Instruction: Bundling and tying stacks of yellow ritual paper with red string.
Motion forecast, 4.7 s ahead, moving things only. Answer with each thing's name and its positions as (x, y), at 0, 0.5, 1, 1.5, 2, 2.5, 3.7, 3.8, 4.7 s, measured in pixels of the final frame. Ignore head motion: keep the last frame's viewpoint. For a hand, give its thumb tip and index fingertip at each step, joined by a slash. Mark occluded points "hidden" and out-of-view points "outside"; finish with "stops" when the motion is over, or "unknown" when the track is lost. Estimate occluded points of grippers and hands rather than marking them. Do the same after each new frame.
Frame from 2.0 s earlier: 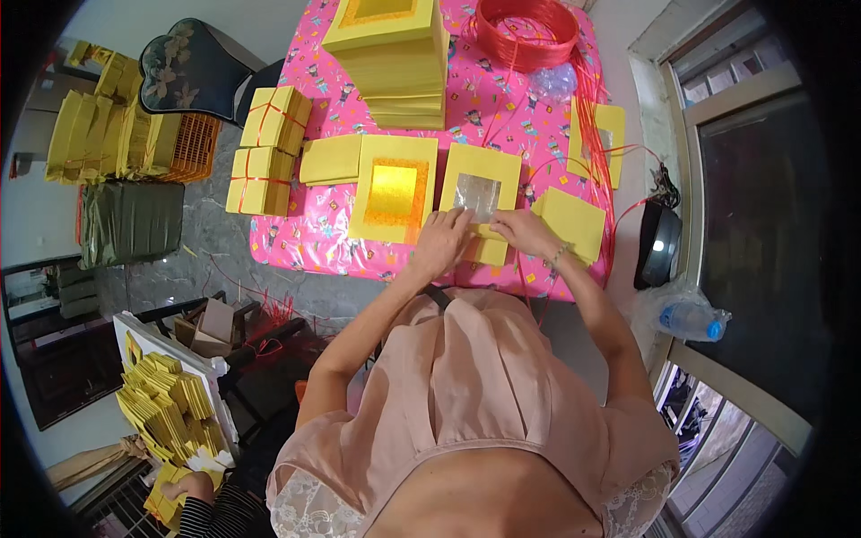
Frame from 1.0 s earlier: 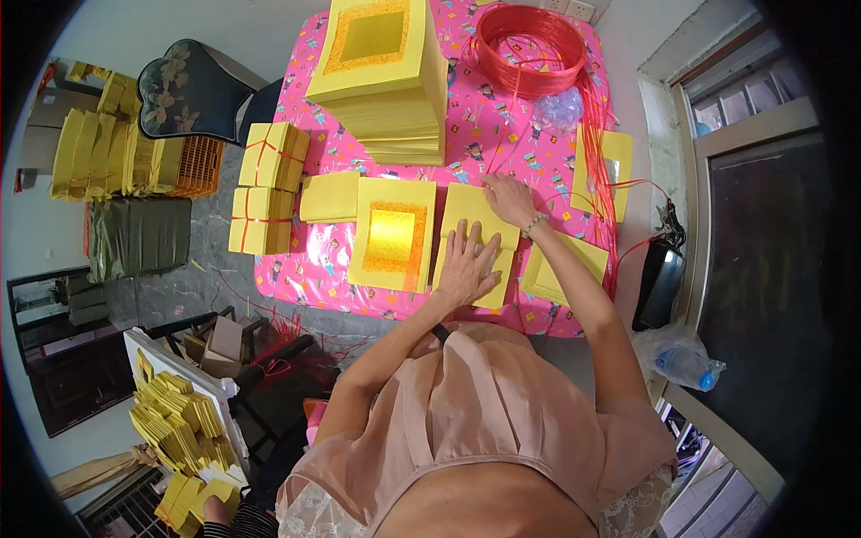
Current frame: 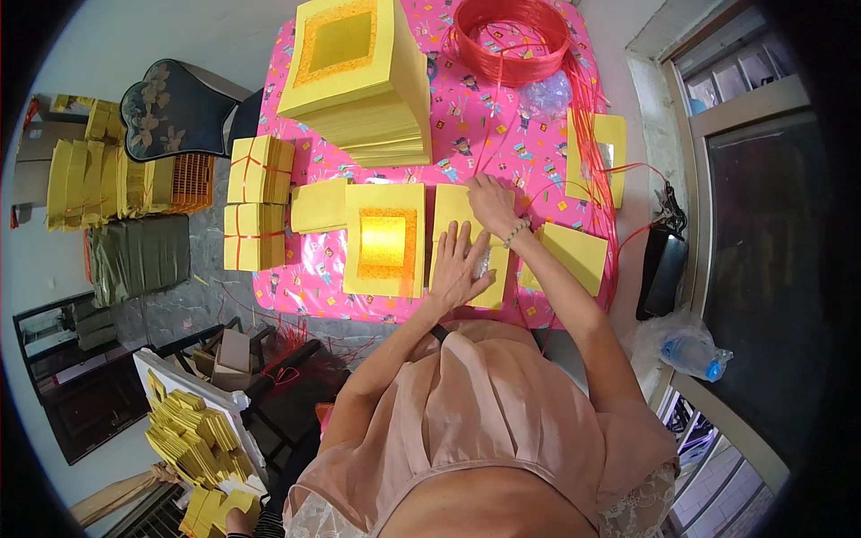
batch of yellow silver-foil paper: (468, 213) (469, 213) (470, 214) (474, 214) (474, 216) (475, 215) (474, 214) (476, 221) (561, 255)
left hand: (493, 274)/(487, 232) (490, 278)/(484, 237) (488, 283)/(478, 240) (486, 286)/(477, 240) (487, 285)/(477, 239) (479, 280)/(470, 238) (445, 224)/(436, 208) (443, 224)/(434, 201) (541, 260)/(530, 238)
right hand: (471, 195)/(470, 186) (474, 196)/(474, 187) (473, 196)/(473, 187) (487, 269)/(485, 240) (491, 271)/(486, 241) (487, 275)/(487, 244) (484, 251)/(482, 241) (490, 259)/(489, 246) (577, 274)/(590, 260)

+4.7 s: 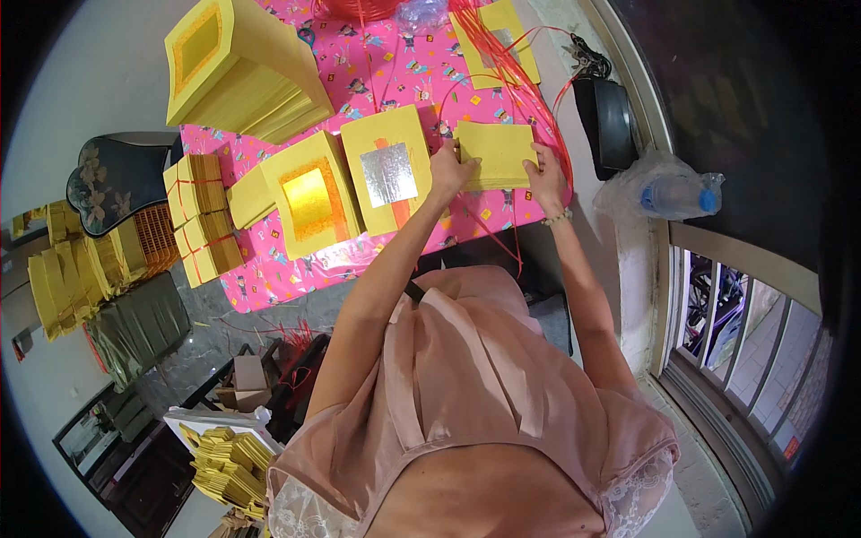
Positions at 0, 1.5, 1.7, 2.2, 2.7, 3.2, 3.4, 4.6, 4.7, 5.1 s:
batch of yellow silver-foil paper: (389, 171) (367, 185) (366, 185) (366, 185) (366, 185) (365, 186) (364, 185) (304, 149) (303, 164) (351, 156)
left hand: (478, 162)/(460, 145) (396, 232)/(396, 211) (397, 231)/(397, 209) (397, 226)/(396, 216) (396, 223)/(395, 215) (396, 223)/(394, 218) (396, 221)/(394, 217) (356, 178)/(350, 164) (349, 184)/(343, 176) (363, 198)/(358, 192)
right hand: (524, 164)/(533, 145) (439, 224)/(428, 205) (437, 220)/(433, 207) (432, 210)/(439, 206) (431, 208)/(439, 205) (432, 207)/(438, 204) (432, 207)/(440, 204) (406, 102)/(403, 76) (420, 71)/(413, 57) (408, 71)/(394, 90)

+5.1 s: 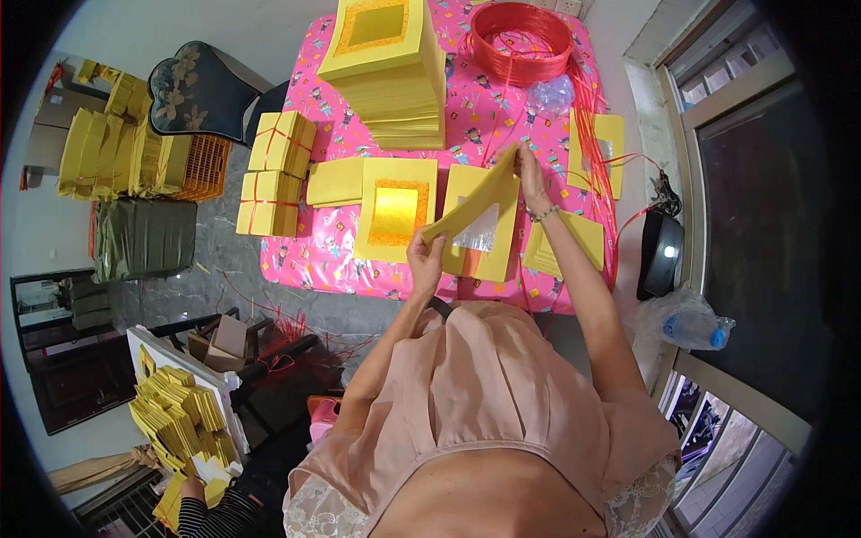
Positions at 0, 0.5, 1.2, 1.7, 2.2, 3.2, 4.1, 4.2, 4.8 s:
batch of yellow silver-foil paper: (474, 199) (475, 205) (483, 214) (486, 220) (495, 220) (477, 222) (497, 230) stops
left hand: (442, 235)/(440, 227) (445, 248)/(444, 237) (450, 252)/(445, 240) (455, 264)/(456, 245) (455, 266)/(463, 248) (471, 243)/(467, 218) (483, 231)/(479, 208) (483, 231)/(479, 207) (482, 227)/(475, 203)
right hand: (522, 145)/(501, 154) (526, 156)/(513, 169) (535, 158)/(517, 177) (537, 154)/(519, 177) (535, 156)/(518, 181) (529, 177)/(491, 181) (502, 220)/(510, 193) (502, 220)/(511, 193) (506, 226)/(511, 201)

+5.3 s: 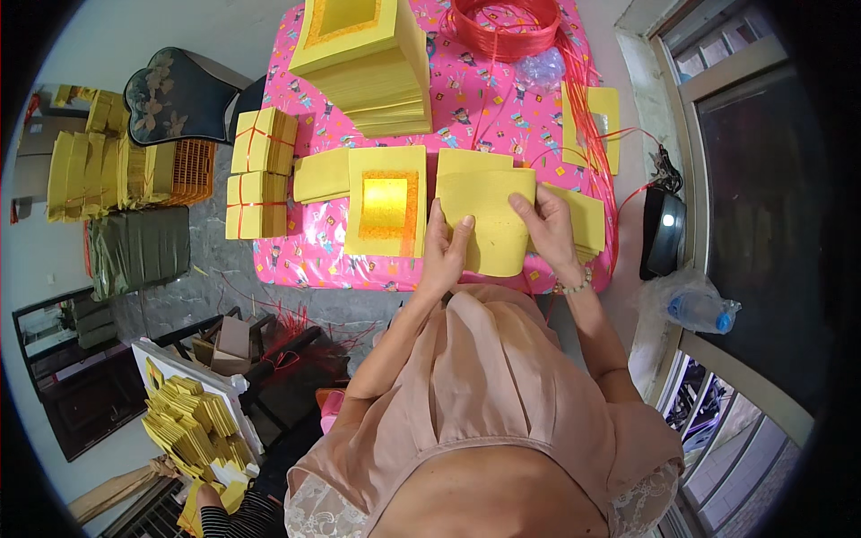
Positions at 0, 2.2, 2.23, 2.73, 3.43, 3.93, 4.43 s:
batch of yellow silver-foil paper: (486, 219) (563, 209) (564, 208) (559, 220) (562, 223) (566, 218) (566, 215)
left hand: (472, 217)/(461, 189) (536, 191)/(527, 170) (542, 186)/(531, 165) (540, 201)/(532, 185) (542, 197)/(531, 176) (469, 263)/(472, 252) (452, 283)/(455, 271)
right hand: (514, 193)/(506, 192) (584, 234)/(580, 231) (588, 231)/(584, 228) (579, 235)/(578, 241) (551, 229)/(569, 206) (559, 228)/(574, 204) (564, 216)/(580, 193)

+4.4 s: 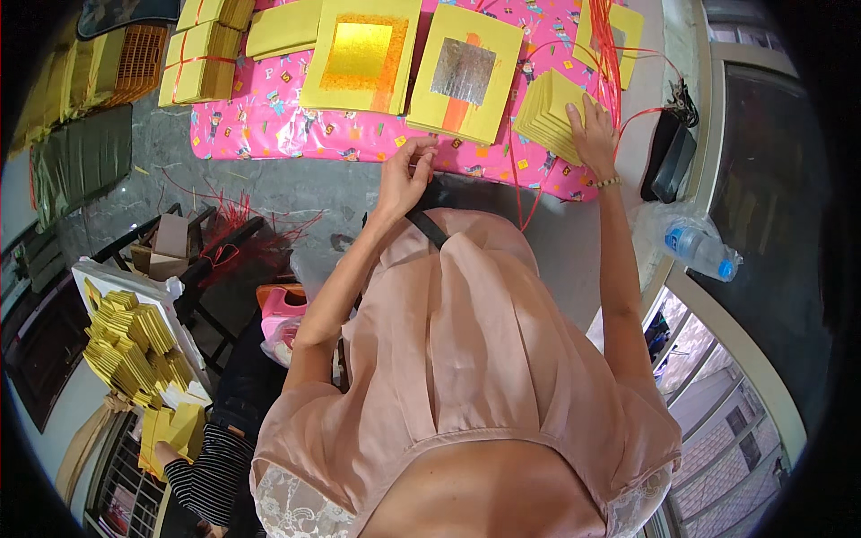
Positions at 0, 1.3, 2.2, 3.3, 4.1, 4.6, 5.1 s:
batch of yellow silver-foil paper: (566, 110) (588, 109) stops
batch of yellow gold-foil paper: (361, 51) (365, 50) (366, 47) (367, 45) (370, 23) stops
left hand: (428, 155)/(434, 142) (349, 123)/(313, 96) (337, 112)/(334, 96) (334, 103)/(333, 101) (390, 72)/(390, 32) (396, 67)/(391, 28) (392, 71)/(385, 32)
right hand: (566, 110)/(585, 94) (403, 121)/(411, 84) (395, 103)/(406, 101) (394, 95)/(412, 97) (407, 7)/(422, 10) (380, 12)/outside (382, 13)/outside

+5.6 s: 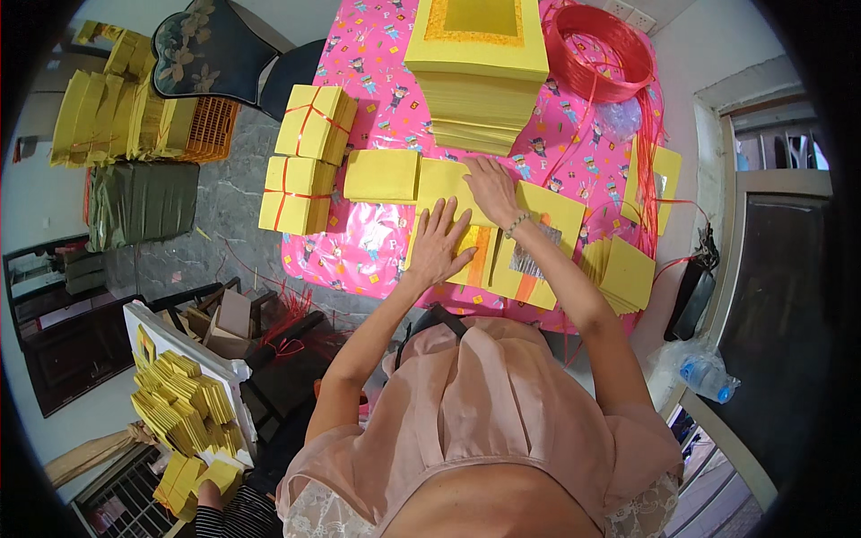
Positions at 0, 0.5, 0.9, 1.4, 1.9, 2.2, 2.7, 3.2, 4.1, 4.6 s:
batch of yellow gold-foil paper: (460, 192) (461, 192) (461, 190) (462, 190) (460, 188) (462, 187) (426, 173) (385, 173) (385, 185) (371, 225)
small pile of folded yellow paper: (381, 176) (381, 176) (381, 176) (381, 176) (381, 176) (381, 176) (381, 176) (381, 176) (383, 195) (370, 237)
left hand: (474, 250)/(468, 211) (474, 251)/(467, 212) (471, 251)/(465, 212) (457, 258)/(454, 216) (441, 246)/(438, 207) (440, 219)/(422, 193) (415, 188)/(404, 180) (380, 184)/(376, 181) (379, 197)/(371, 195) (357, 247)/(340, 250)
right hand: (467, 179)/(465, 158) (474, 258)/(479, 221) (475, 260)/(479, 219) (464, 264)/(468, 218) (472, 250)/(467, 216) (482, 224)/(477, 207) (465, 224)/(462, 206) (501, 261)/(497, 247) (478, 286)/(477, 260) (474, 280)/(477, 273)

